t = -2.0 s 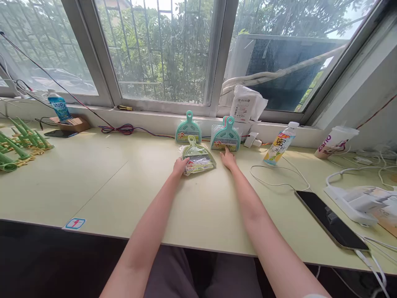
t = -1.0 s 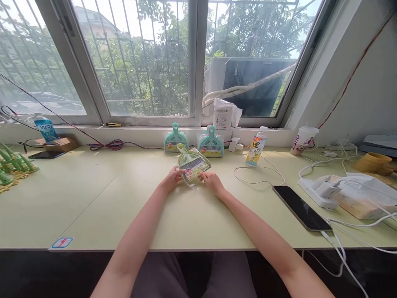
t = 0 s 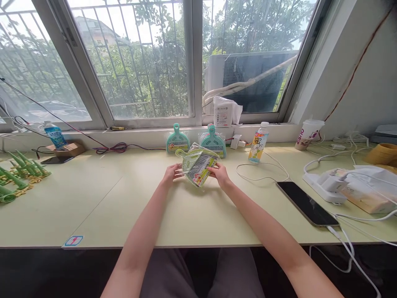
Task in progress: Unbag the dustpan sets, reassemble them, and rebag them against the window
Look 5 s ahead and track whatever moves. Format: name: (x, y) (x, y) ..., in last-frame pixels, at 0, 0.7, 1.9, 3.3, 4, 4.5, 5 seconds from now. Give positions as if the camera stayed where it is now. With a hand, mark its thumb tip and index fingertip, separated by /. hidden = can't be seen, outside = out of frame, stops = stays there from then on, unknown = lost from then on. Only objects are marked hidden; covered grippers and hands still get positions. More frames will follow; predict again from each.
light green dustpan: (198, 164) (194, 176) (203, 159) (194, 165) (199, 174) (197, 177) (190, 182)
green hand brush with grey bristles: (198, 164) (194, 176) (203, 158) (194, 166) (199, 173) (208, 182) (217, 192)
clear plastic bag: (198, 165) (194, 177) (201, 156) (163, 164) stops
yellow printed label card: (203, 172) (203, 177) (209, 166) (232, 159) (259, 172) stops
left hand: (178, 162)/(181, 164) (182, 167)/(181, 168) (186, 169)/(188, 170) (184, 161)/(187, 164) (191, 161)/(197, 164) (191, 162)/(194, 169) unknown
right hand: (207, 167)/(209, 164) (203, 172)/(203, 168) (212, 163)/(215, 161) (237, 160)/(227, 159) (212, 161)/(209, 164) unknown

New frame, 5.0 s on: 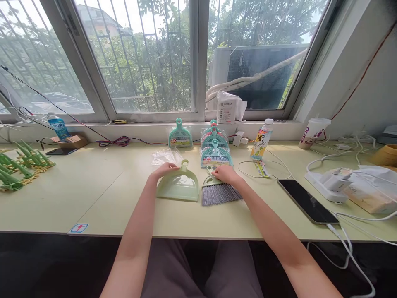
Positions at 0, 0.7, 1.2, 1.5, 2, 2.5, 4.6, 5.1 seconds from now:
light green dustpan: (191, 177) (182, 183) (184, 179) (186, 181) (196, 183) (215, 188) (210, 171) (194, 165)
green hand brush with grey bristles: (218, 187) (219, 188) (221, 184) (215, 179) (204, 183) (215, 186) (210, 172) (195, 166)
right hand: (212, 172)/(219, 180) (217, 177)/(217, 177) (215, 170)/(216, 171) (211, 162)/(211, 162) (205, 168)/(204, 167) (209, 168)/(208, 165) (210, 159)/(212, 161) (255, 168)/(256, 165)

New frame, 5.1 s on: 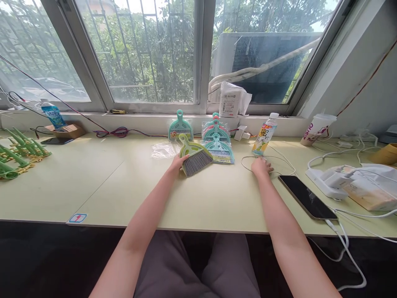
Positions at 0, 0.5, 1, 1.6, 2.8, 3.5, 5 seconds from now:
light green dustpan: (195, 158) (196, 159) (196, 159) (196, 159) (202, 158) (201, 152) (199, 161)
green hand brush with grey bristles: (195, 159) (196, 160) (196, 160) (197, 160) (202, 158) (202, 152) (200, 161)
yellow printed label card: (262, 164) (262, 165) (254, 164) (244, 163) (205, 164) (206, 156) (204, 162)
left hand: (191, 154)/(189, 153) (192, 156)/(190, 155) (192, 156)/(190, 155) (192, 156)/(191, 155) (201, 160)/(202, 154) (199, 157)/(196, 146) (172, 161)/(177, 159)

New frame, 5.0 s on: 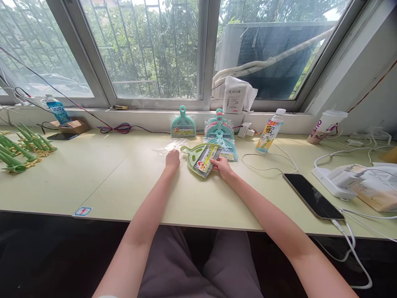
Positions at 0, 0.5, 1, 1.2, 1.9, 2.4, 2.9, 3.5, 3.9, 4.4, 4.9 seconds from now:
light green dustpan: (202, 158) (207, 151) (206, 147) (207, 144) (208, 141) (209, 140) (211, 139) (211, 138) (210, 138) (215, 141) (216, 141)
green hand brush with grey bristles: (202, 158) (207, 151) (207, 147) (208, 144) (209, 142) (211, 141) (211, 140) (211, 139) (210, 139) (215, 142) (216, 142)
clear plastic bag: (169, 148) (188, 135) (186, 128) (192, 129) (203, 133) (205, 132) (202, 132) (202, 130) (202, 130) (206, 131) (207, 131)
yellow printed label card: (207, 159) (211, 154) (211, 150) (211, 148) (214, 147) (216, 146) (216, 146) (217, 145) (216, 145) (218, 150) (218, 153)
left hand: (175, 158)/(179, 155) (189, 153)/(196, 145) (182, 137)/(179, 134) (191, 142)/(187, 137) (200, 146)/(207, 147) (206, 150)/(213, 150) (209, 151)/(197, 140) (206, 149)/(189, 139) (205, 149)/(190, 138) (208, 152)/(195, 138) (208, 153)/(197, 138)
right hand: (209, 159)/(210, 157) (211, 154)/(213, 153) (214, 152)/(214, 150) (215, 151)/(215, 149) (216, 149)/(216, 147) (217, 147)/(218, 146) (217, 148)/(218, 147) (217, 147)/(218, 147) (216, 149)/(218, 148) (230, 142)/(230, 142) (229, 143)/(229, 145)

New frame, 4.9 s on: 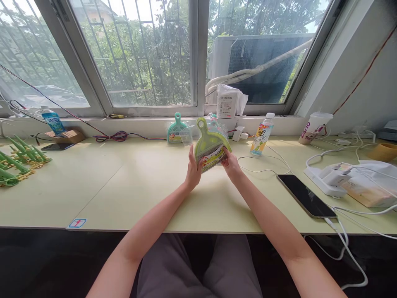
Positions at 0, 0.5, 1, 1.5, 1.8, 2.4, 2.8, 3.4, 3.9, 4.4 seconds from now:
light green dustpan: (210, 147) (204, 143) (201, 143) (201, 143) (203, 144) (209, 143) (207, 144) (205, 143) stops
green hand brush with grey bristles: (210, 147) (205, 144) (202, 144) (201, 143) (203, 145) (210, 145) (208, 145) (206, 144) stops
yellow printed label card: (213, 157) (209, 152) (204, 151) (205, 151) (208, 152) (213, 151) (212, 152) (210, 151) stops
left hand: (203, 159)/(191, 144) (197, 155)/(185, 143) (194, 154)/(182, 142) (193, 153)/(182, 143) (197, 155)/(186, 144) (196, 151)/(201, 149) (200, 153)/(200, 149) (200, 154)/(195, 150) (198, 155)/(193, 152) (204, 157)/(193, 152)
right hand: (223, 148)/(224, 149) (220, 146)/(220, 145) (213, 155)/(215, 149) (212, 155)/(212, 149) (211, 154)/(213, 151) (216, 152)/(217, 151) (214, 153)/(215, 151) (212, 153)/(213, 152) stops

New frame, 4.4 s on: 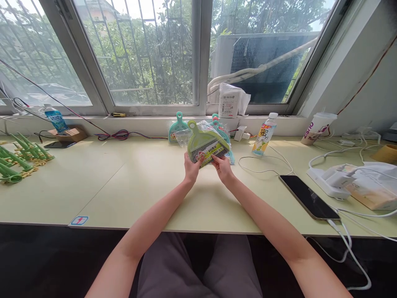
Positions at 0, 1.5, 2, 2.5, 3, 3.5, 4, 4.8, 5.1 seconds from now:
light green dustpan: (205, 144) (210, 145) (210, 146) (213, 145) (213, 145) (211, 145) (209, 144) (214, 145) (214, 145)
green hand brush with grey bristles: (205, 145) (211, 146) (211, 146) (213, 145) (213, 146) (212, 146) (210, 145) (214, 145) (214, 145)
clear plastic bag: (199, 137) (202, 139) (203, 140) (206, 140) (206, 140) (204, 140) (202, 140) (207, 140) (207, 140)
left hand: (206, 156)/(194, 151) (208, 162)/(212, 155) (204, 162)/(210, 154) (208, 164)/(206, 154) (205, 161)/(207, 153) (207, 164)/(211, 154) (205, 162)/(213, 157) (204, 162)/(204, 153) (207, 162)/(207, 152)

